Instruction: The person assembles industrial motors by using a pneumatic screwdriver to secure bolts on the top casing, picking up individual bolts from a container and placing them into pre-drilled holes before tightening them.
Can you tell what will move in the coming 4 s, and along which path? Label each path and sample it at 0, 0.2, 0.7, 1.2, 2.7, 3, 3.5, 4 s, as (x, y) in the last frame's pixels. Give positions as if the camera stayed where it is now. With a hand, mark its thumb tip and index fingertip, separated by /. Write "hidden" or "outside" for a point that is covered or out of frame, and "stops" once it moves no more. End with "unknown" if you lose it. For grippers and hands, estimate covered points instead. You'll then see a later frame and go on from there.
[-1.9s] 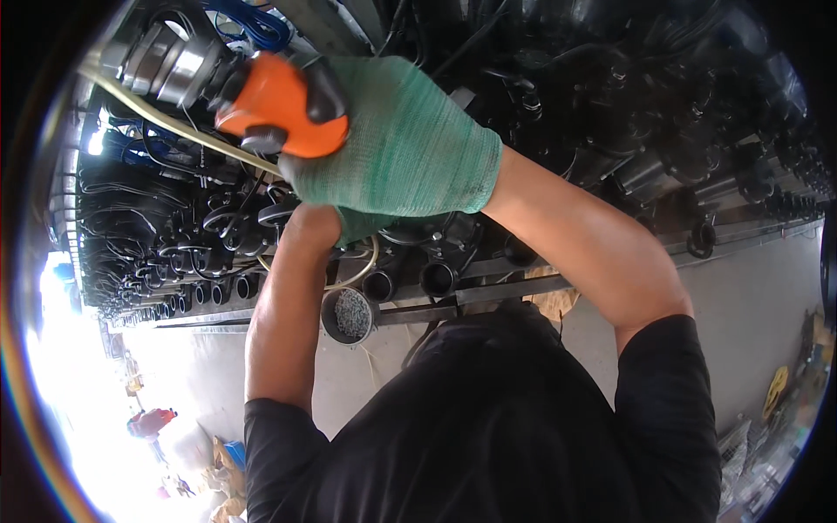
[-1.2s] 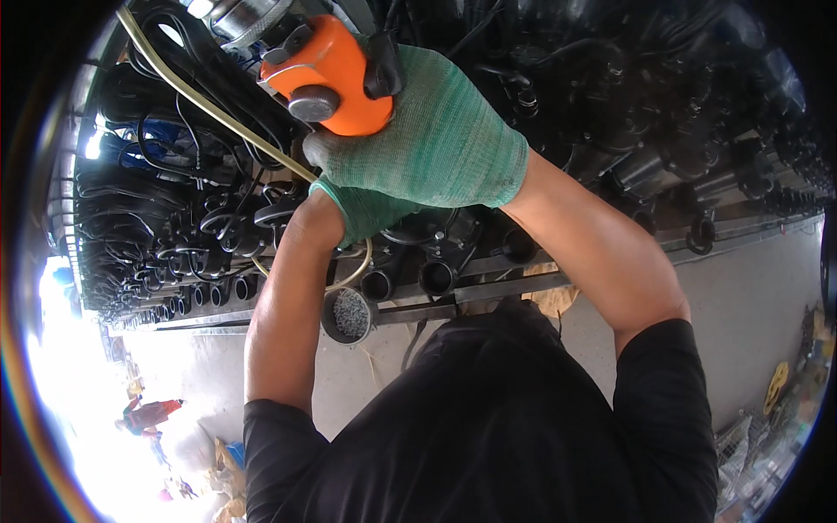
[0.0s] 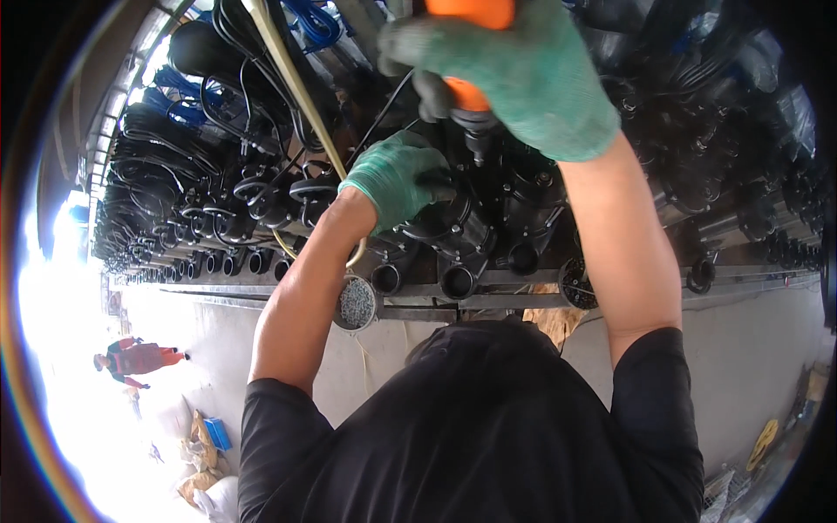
orange pneumatic screwdriver: (471, 46) (543, 99) (580, 201) (571, 196) (773, 249) (692, 253) (676, 295) (712, 336)
yellow air hose: (298, 92) (298, 92) (394, 106) (425, 111) (320, 184) (227, 35) (290, 97) (546, 26)
left hand: (442, 198)/(437, 168) (446, 196)/(427, 166) (451, 216)/(443, 174) (477, 236)/(463, 196) (220, 241)/(215, 235) (90, 116)/(89, 110) (207, 20)/(206, 13) outside
right hand: (393, 65)/(394, 32) (491, 120)/(488, 91) (548, 201)/(553, 179) (546, 185)/(542, 160) (773, 247)/(767, 205) (688, 241)/(685, 210) (663, 296)/(665, 257) (721, 324)/(727, 292)

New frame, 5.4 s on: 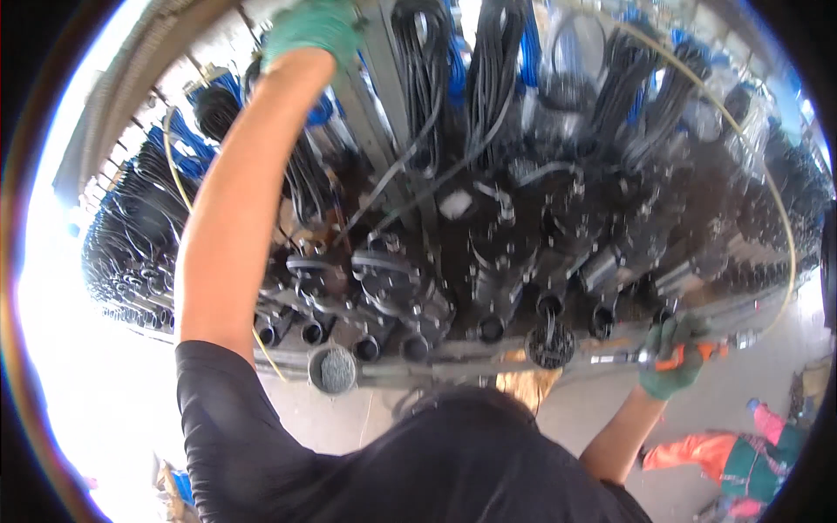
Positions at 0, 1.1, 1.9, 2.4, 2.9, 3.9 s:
orange pneumatic screwdriver: (683, 354) (669, 312) (631, 292) stops
yellow air hose: (641, 39) (625, 125) stops
black curved handle: hidden hidden hidden hidden (495, 344) (453, 368)
left hand: (360, 30)/(348, 10) (476, 350)/(482, 346) (486, 353)/(487, 350) (497, 366)/(503, 354) (480, 380)/(491, 362) (368, 379)/(349, 355)
right hand: (690, 350)/(697, 318) (656, 300)/(666, 294) (631, 286)/(629, 277) (655, 305)/(651, 297) (502, 348)/(499, 331) (466, 358)/(461, 358)

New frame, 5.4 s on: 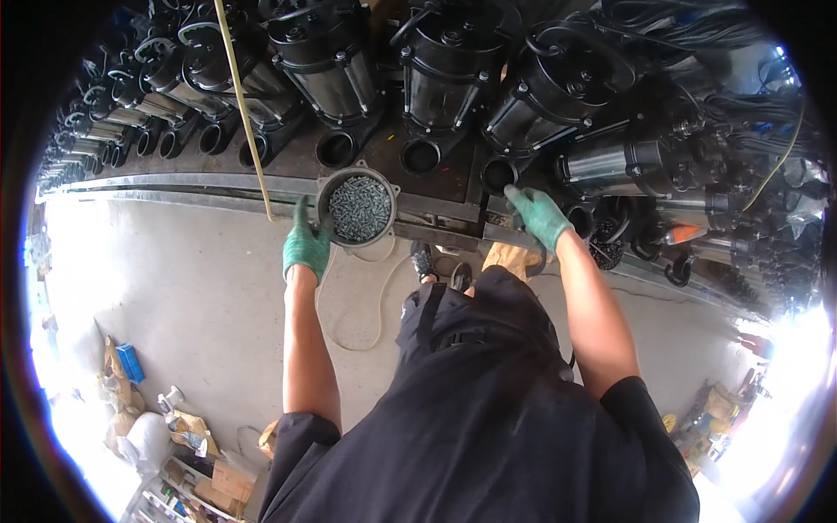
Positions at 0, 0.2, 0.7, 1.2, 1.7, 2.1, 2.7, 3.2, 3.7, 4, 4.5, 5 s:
round gray container of silver bolts: (357, 207) (363, 210) (435, 221) (448, 218) stops
black curved handle: (519, 220) (532, 228) (529, 240) (467, 270) (408, 266) (397, 254) (423, 259) (500, 227) (564, 273) (588, 259) (608, 273) (616, 292)
small silver bolt: hidden hidden hidden hidden hidden hidden (467, 210) (524, 229) (552, 248) (570, 260) (583, 282) (585, 288)
small silver bolt: hidden hidden hidden hidden hidden hidden hidden hidden hidden hidden (644, 264) (639, 291)
left hand: (325, 218)/(306, 200) (342, 230)/(326, 207) (417, 244)/(399, 219) (468, 269)/(474, 248) (393, 293)/(406, 280) (387, 284)/(399, 271) (423, 268)/(426, 254) (493, 251)/(491, 238) (569, 266)/(560, 266) (556, 258)/(573, 252) (566, 280)/(591, 276) (576, 264)/(593, 291)
right hand: (505, 189)/(512, 207) (522, 200)/(526, 215) (524, 248)/(517, 234) (481, 271)/(466, 254) (453, 224)/(440, 213) (444, 220)/(437, 214) (470, 210)/(464, 211) (546, 236)/(532, 229) (569, 259)/(577, 245) (601, 283)/(609, 253) (646, 270)/(640, 258) (654, 299)/(644, 289)

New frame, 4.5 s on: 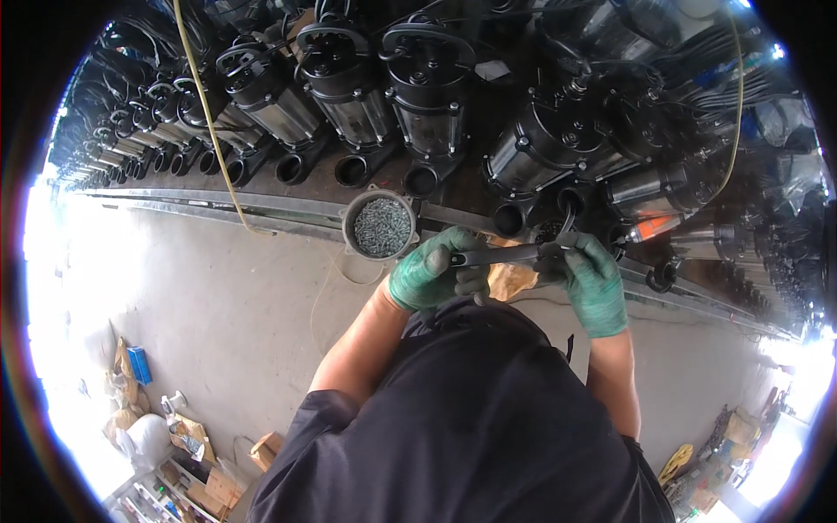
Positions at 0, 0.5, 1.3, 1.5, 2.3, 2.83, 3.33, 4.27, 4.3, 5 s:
black curved handle: (504, 254) (497, 267) (586, 309) (600, 317) (650, 296) (638, 244) (602, 65) (547, 98) (548, 98) (553, 80)
small silver bolt: (458, 259) (446, 259) (551, 300) (571, 307) hidden hidden hidden hidden hidden hidden
small silver bolt: (565, 247) (540, 270) (613, 314) (621, 322) hidden hidden hidden hidden hidden hidden
left hand: (430, 254)/(474, 254) (427, 233)/(462, 264) (546, 279)/(553, 313) (568, 284)/(571, 317) (628, 171)/(627, 145) (550, 69)/(534, 65) (555, 75)/(562, 63) (547, 120)/(533, 108) (547, 123)/(538, 107) (543, 122)/(544, 96)
right hand: (568, 254)/(560, 242) (565, 280)/(552, 269) (625, 312)/(616, 307) (631, 321)/(624, 316) (639, 305)/(644, 274) (628, 251)/(631, 217) (599, 66)/(603, 53) (543, 81)/(562, 73) (543, 79)/(562, 73) (543, 73)/(556, 74)

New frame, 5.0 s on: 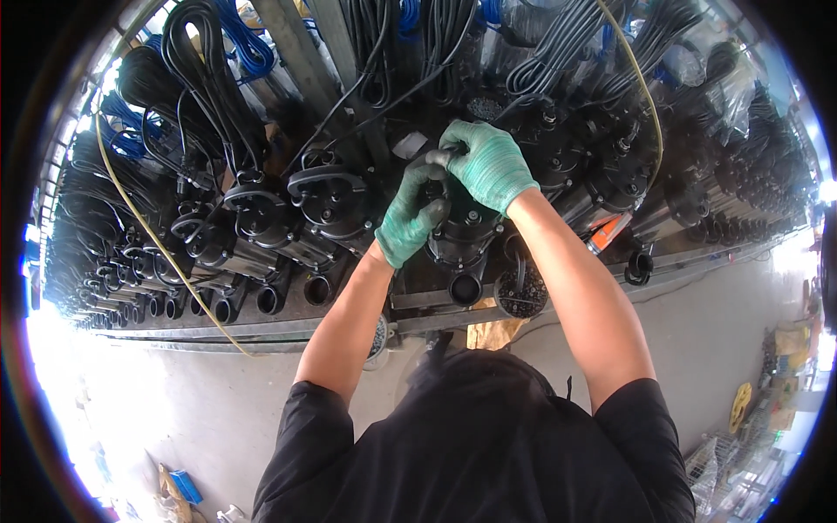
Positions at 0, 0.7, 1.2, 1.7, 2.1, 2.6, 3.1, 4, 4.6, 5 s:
orange pneumatic screwdriver: (607, 233) (607, 233) (607, 233) (607, 233) (607, 233) (608, 229) (701, 216) (465, 90) (406, 100) (380, 106)
black curved handle: (445, 160) (470, 133) (456, 170) (471, 172) (467, 169) (468, 170) (461, 171) (459, 189) stops
left hand: (447, 208)/(444, 177) (458, 208)/(453, 170) (454, 207)/(456, 171) (451, 190)/(456, 170) (447, 186)/(442, 155) (441, 186)/(441, 156) (438, 189)/(438, 157) (473, 200)/(470, 173) stops
right hand: (433, 158)/(447, 150) (493, 118)/(477, 120) (467, 153)/(459, 158) (556, 136)/(529, 137) (617, 248)/(620, 246) (591, 246)/(596, 229) (694, 220)/(682, 197) (474, 78)/(482, 41) (428, 101)/(432, 64) (415, 115)/(408, 75)

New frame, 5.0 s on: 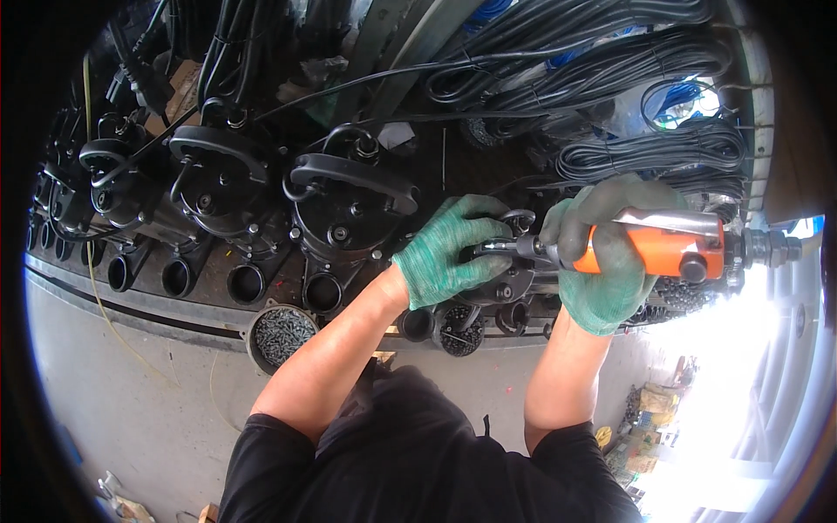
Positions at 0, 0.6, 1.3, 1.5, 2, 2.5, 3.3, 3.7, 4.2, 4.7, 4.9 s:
orange pneumatic screwdriver: (641, 250) (635, 221) (636, 231) (639, 242) (628, 233) (651, 223) (698, 260) (663, 241) (663, 253) (647, 242) (660, 262)
black curved handle: (487, 247) (488, 247) (487, 247) (487, 248) (486, 246) (490, 239) (531, 258) (511, 245) (514, 244) (507, 242) (504, 244)
left hand: (501, 270)/(508, 237) (503, 272)/(511, 235) (503, 270)/(509, 235) (502, 271)/(510, 236) (501, 272)/(510, 237) (495, 266)/(498, 232) (518, 266)/(551, 230) (510, 264)/(515, 237) (515, 264)/(517, 239) (510, 261)/(512, 231) (508, 264)/(508, 231)
right hand: (604, 232)/(631, 188) (608, 194)/(624, 159) (605, 207)/(617, 168) (607, 224)/(625, 179) (578, 213)/(577, 184) (579, 224)/(594, 166) (686, 262)/(693, 223) (648, 234)/(657, 208) (643, 250)/(657, 227) (638, 230)/(642, 207) (641, 260)/(653, 234)

